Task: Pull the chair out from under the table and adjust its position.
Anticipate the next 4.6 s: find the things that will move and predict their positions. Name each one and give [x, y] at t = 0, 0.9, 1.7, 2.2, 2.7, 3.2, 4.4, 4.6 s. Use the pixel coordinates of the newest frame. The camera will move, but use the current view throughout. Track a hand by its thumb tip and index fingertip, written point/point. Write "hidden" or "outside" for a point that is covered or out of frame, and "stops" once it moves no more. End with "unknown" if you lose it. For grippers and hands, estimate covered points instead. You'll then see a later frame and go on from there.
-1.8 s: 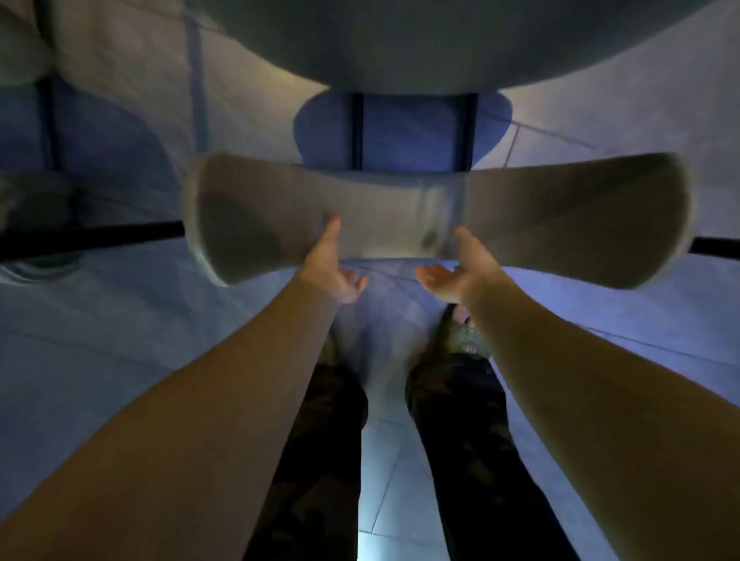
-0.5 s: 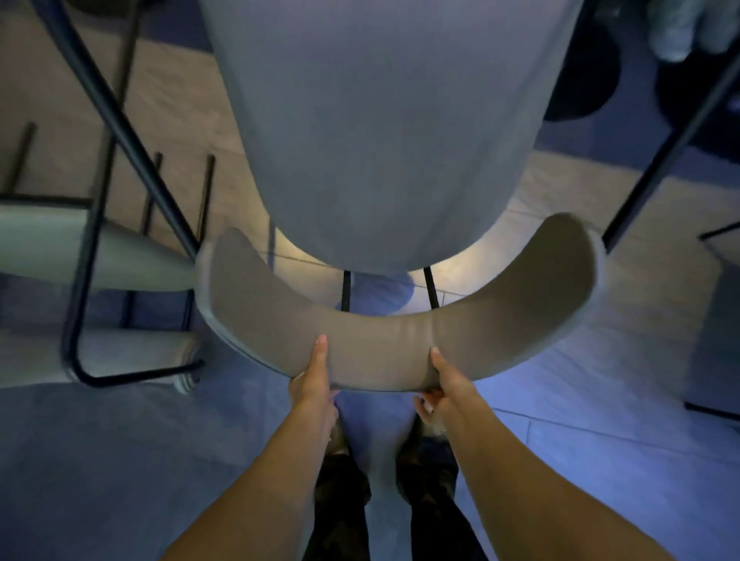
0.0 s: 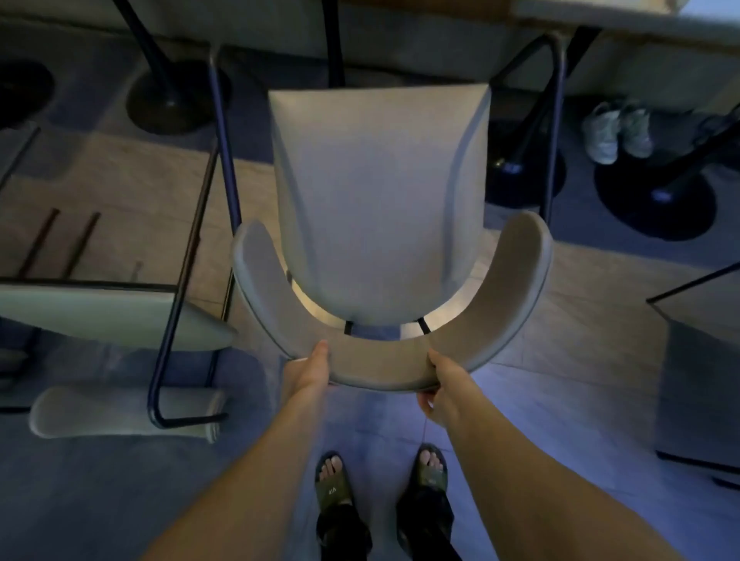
beige armchair with black metal frame: [384, 237] [391, 201] [406, 198] [410, 196] [399, 191] stops
beige armchair with black metal frame: [116, 327] [116, 327] [116, 327] [116, 327] [116, 327] [116, 327] [206, 367] [205, 367]
left hand: [326, 341]/[323, 359] [321, 207]/[300, 208] [325, 167]/[308, 179] [328, 157]/[310, 180] [147, 206]/[154, 214] [43, 367]/[41, 369] [133, 398]/[146, 411] [130, 400]/[143, 416]
right hand: [423, 353]/[431, 368] [418, 231]/[423, 244] [432, 211]/[437, 220] [444, 192]/[440, 217] [189, 237]/[176, 243] [115, 365]/[96, 367] [188, 403]/[188, 419] [187, 402]/[189, 422]

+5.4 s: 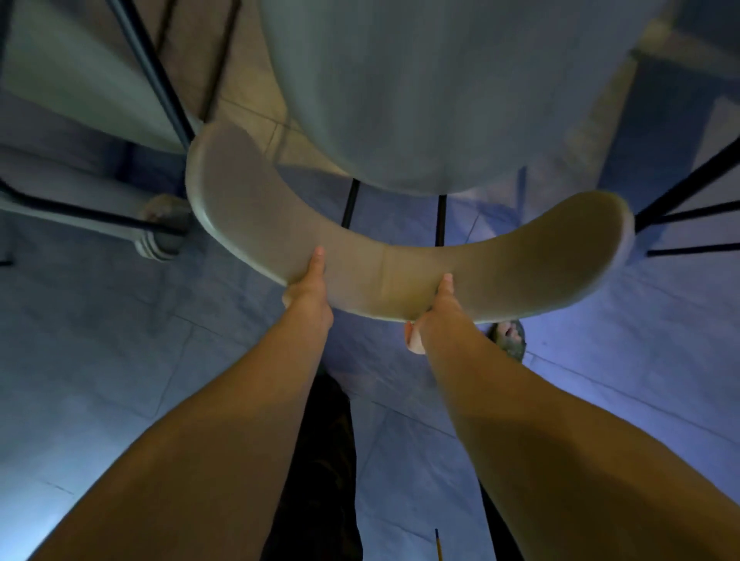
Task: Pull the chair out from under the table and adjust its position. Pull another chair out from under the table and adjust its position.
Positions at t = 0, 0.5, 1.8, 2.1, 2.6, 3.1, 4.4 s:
beige armchair with black metal frame: [428, 150] outside outside outside outside stops
left hand: [324, 240]/[319, 267] [295, 67]/[270, 106] outside outside outside unknown
right hand: [447, 271]/[429, 292] [483, 118]/[458, 161] outside outside outside outside [67, 189]/[52, 213]

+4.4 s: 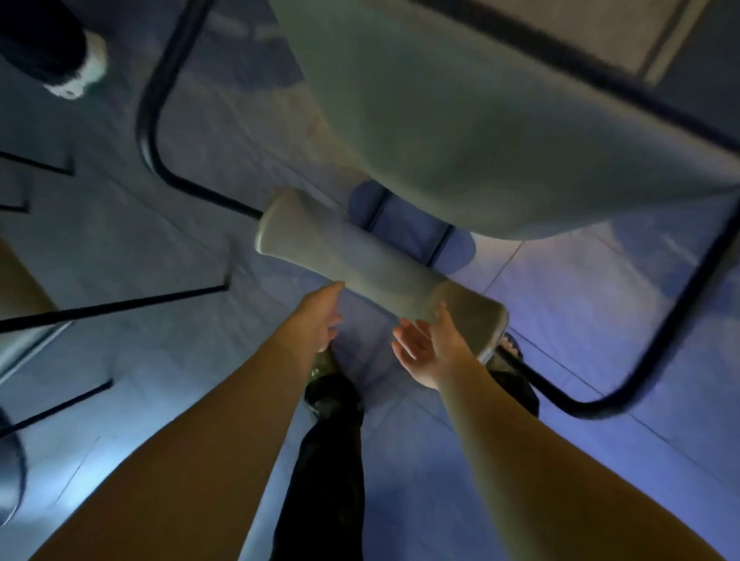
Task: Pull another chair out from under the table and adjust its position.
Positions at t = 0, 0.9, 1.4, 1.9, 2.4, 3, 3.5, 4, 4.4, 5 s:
beige armchair with black metal frame: [462, 156] [411, 226] [416, 220] [510, 123] outside outside outside outside outside outside
left hand: [344, 281]/[341, 290] [354, 253]/[356, 264] [352, 249]/[347, 265] [369, 219]/[360, 240] [440, 20]/[388, 60] outside outside outside outside unknown
right hand: [433, 298]/[408, 318] [412, 282]/[395, 291] [420, 286]/[404, 298] [499, 262]/[466, 297] [686, 87]/[647, 152] outside outside outside outside outside

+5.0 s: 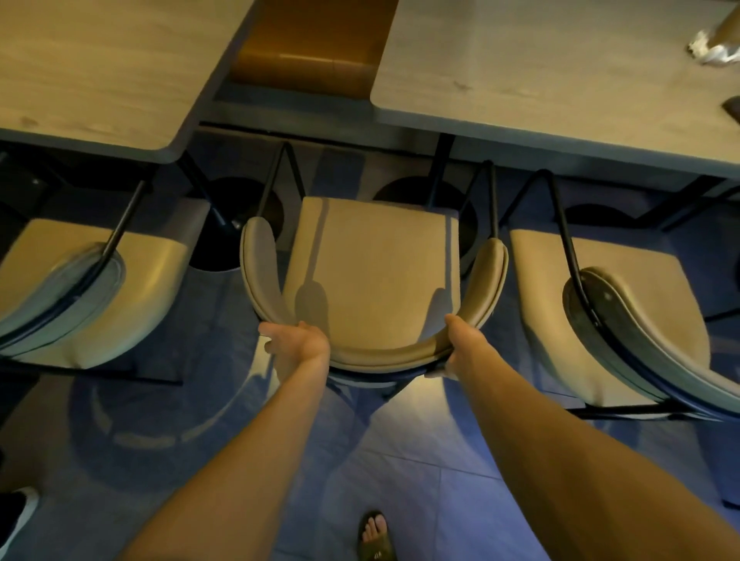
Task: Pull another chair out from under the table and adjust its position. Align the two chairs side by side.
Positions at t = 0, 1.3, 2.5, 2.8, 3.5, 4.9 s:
beige armchair with black metal frame: [613, 322] [613, 322] [628, 324] [613, 323] [588, 322] [586, 321]
beige armchair with black metal frame: [372, 287] [371, 283] [426, 303] [426, 303] [426, 303] [357, 285]
left hand: [295, 327]/[267, 331] [295, 313]/[275, 315] [694, 346]/[639, 361] [715, 334]/[641, 343] [647, 364]/[620, 360] [497, 284]/[458, 287]
right hand: [436, 315]/[449, 335] [442, 320]/[444, 332] outside [731, 385]/[723, 393] [689, 396]/[692, 402] [578, 336]/[571, 316]

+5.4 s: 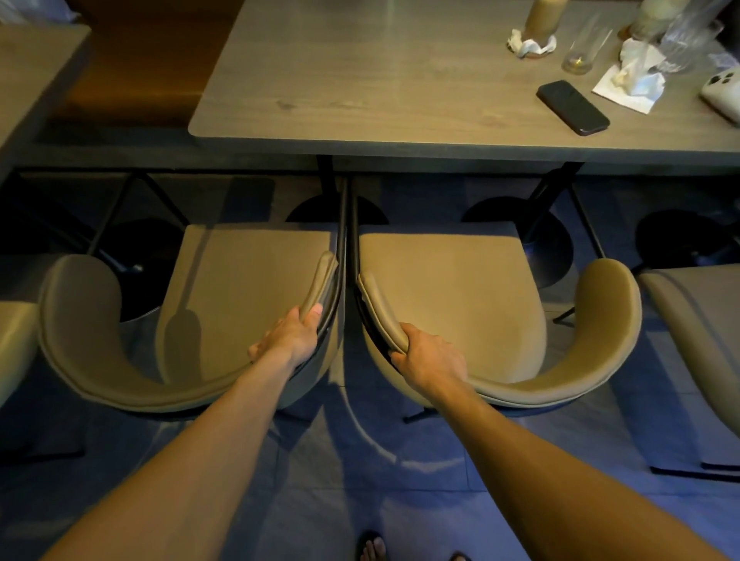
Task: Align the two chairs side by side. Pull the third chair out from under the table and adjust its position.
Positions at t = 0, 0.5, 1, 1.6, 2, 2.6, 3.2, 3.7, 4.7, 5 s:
beige armchair with black metal frame: [702, 335] [702, 335] [702, 335] [702, 335] [702, 335] outside outside outside [683, 312] [664, 300]
beige armchair with black metal frame: [225, 318] [227, 315] [240, 298] stops
left hand: [315, 301]/[295, 305] [318, 300]/[295, 310] [402, 338]/[406, 345] outside outside outside outside outside outside/[713, 333] [720, 310]/[682, 317]
right hand: [392, 347]/[397, 326] [397, 332]/[409, 325] [540, 361]/[530, 368] outside outside outside outside outside outside outside

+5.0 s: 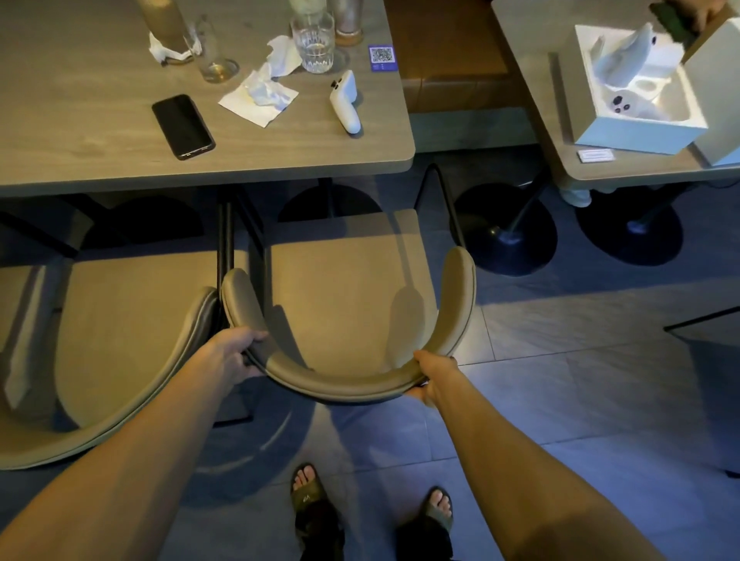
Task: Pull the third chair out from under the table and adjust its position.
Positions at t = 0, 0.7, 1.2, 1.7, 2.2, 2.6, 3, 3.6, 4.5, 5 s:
beige armchair with black metal frame: [349, 303] [353, 307] [353, 307] [349, 304] [347, 308] [339, 309] [330, 312] [322, 317] [303, 332] [201, 363]
beige armchair with black metal frame: [127, 347] [127, 347] [127, 347] [129, 344] [130, 343] [121, 344] [116, 349] [110, 355] [97, 360] [10, 387]
left hand: [269, 336]/[262, 342] [275, 336]/[267, 350] [173, 324]/[175, 334] [181, 327]/[198, 334] [182, 325]/[197, 334] [180, 327]/[196, 335] [176, 330]/[194, 339] [186, 337]/[197, 351] [189, 349]/[198, 359] outside
right hand: [407, 360]/[421, 358] [408, 355]/[452, 367] [259, 337]/[297, 338] [235, 347]/[263, 324] [239, 352]/[268, 331] [235, 350]/[265, 332] [237, 348]/[264, 328] [236, 347]/[264, 329] [218, 357]/[267, 337] outside/[49, 371]

